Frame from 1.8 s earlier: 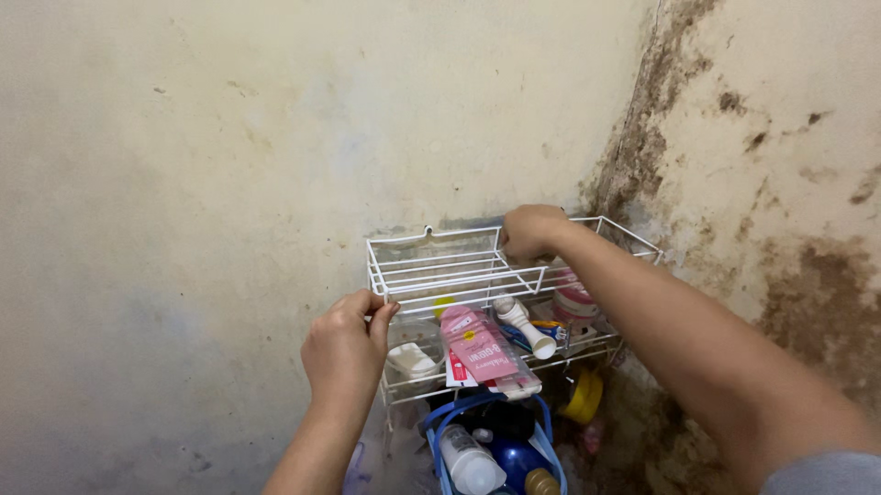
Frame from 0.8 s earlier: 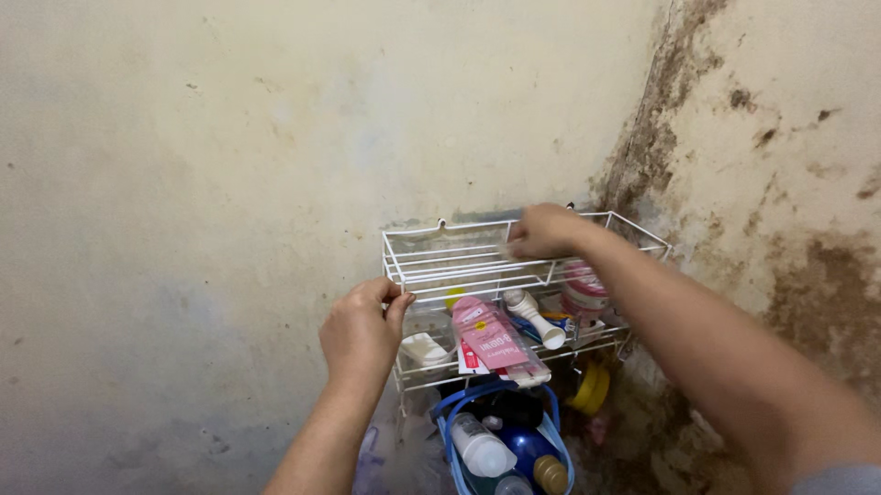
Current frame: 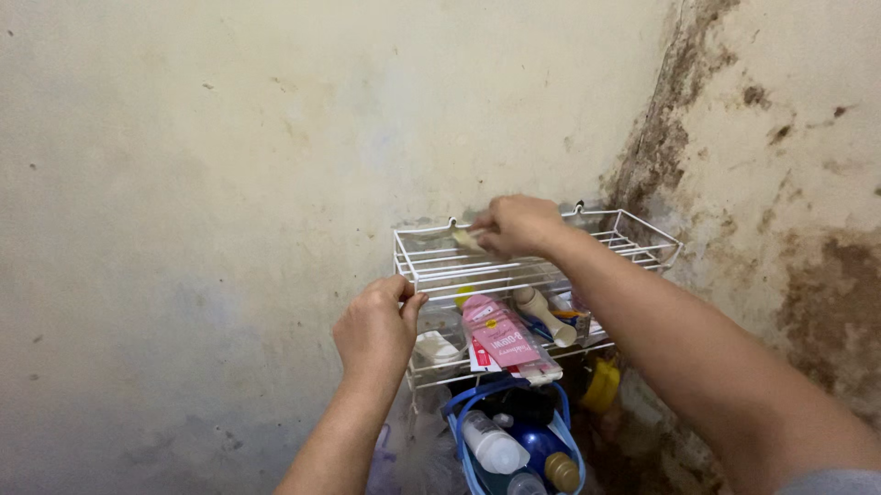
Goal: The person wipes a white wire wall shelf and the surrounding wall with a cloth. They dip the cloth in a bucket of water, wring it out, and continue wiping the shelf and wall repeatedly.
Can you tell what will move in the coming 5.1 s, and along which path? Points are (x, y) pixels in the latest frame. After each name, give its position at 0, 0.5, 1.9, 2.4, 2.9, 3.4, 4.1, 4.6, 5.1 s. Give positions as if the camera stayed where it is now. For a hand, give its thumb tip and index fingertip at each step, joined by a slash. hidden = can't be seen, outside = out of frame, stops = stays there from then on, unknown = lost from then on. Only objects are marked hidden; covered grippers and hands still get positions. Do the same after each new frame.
crumpled beige cloth: (469, 241) hidden hidden (450, 291) (636, 307) (578, 300) (550, 297) (435, 325) (510, 298)
right hand: (486, 245)/(476, 232) (599, 250)/(608, 239) (531, 284)/(542, 287) (450, 307)/(453, 283) (647, 284)/(627, 283) (587, 282)/(571, 283) (553, 283)/(536, 279) (437, 303)/(424, 296) (519, 276)/(512, 267)

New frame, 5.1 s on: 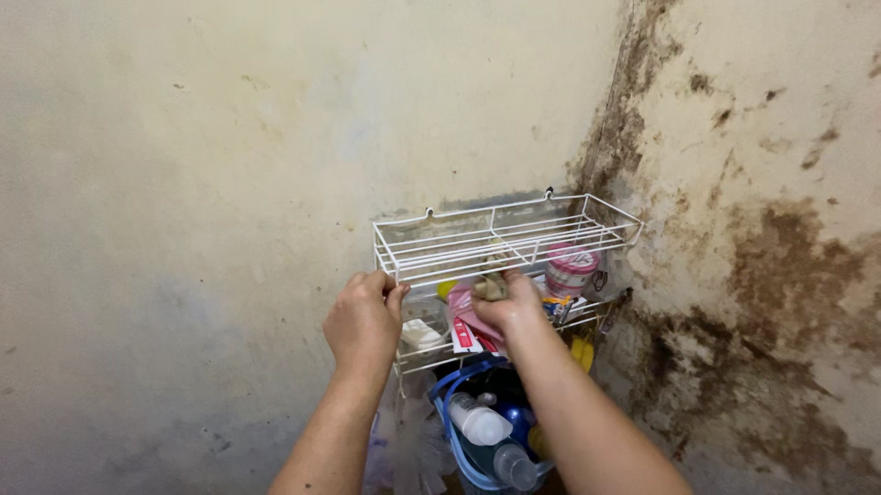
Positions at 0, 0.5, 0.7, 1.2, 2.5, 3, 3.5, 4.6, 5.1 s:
crumpled beige cloth: (491, 282) (438, 302) (469, 307) (631, 189) (593, 204) hidden hidden (468, 233) (512, 239)
right hand: (498, 260)/(492, 252) (436, 284)/(413, 284) (474, 284)/(444, 293) (623, 192)/(625, 180) (613, 211)/(598, 202) (541, 226)/(536, 220) (534, 213)/(532, 202) (471, 247)/(459, 233) (510, 251)/(493, 244)

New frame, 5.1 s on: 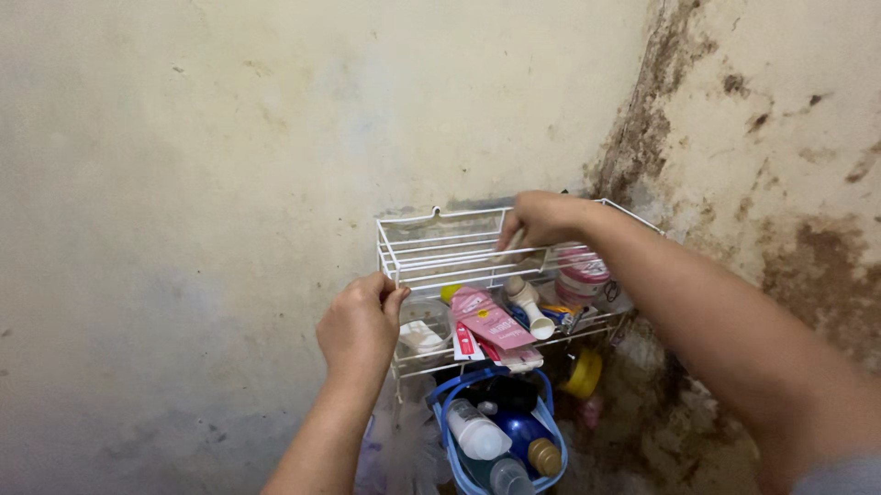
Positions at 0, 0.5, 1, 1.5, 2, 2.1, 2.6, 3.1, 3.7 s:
crumpled beige cloth: (520, 247) (545, 248) (603, 222) (650, 267) (630, 266) (626, 266) (603, 265) hidden hidden
right hand: (517, 260)/(500, 251) (552, 254)/(533, 250) (615, 227)/(600, 224) (660, 274)/(657, 259) (601, 277)/(598, 260) (588, 279)/(586, 260) (603, 274)/(597, 246) (605, 230)/(607, 220) (558, 236)/(560, 219)

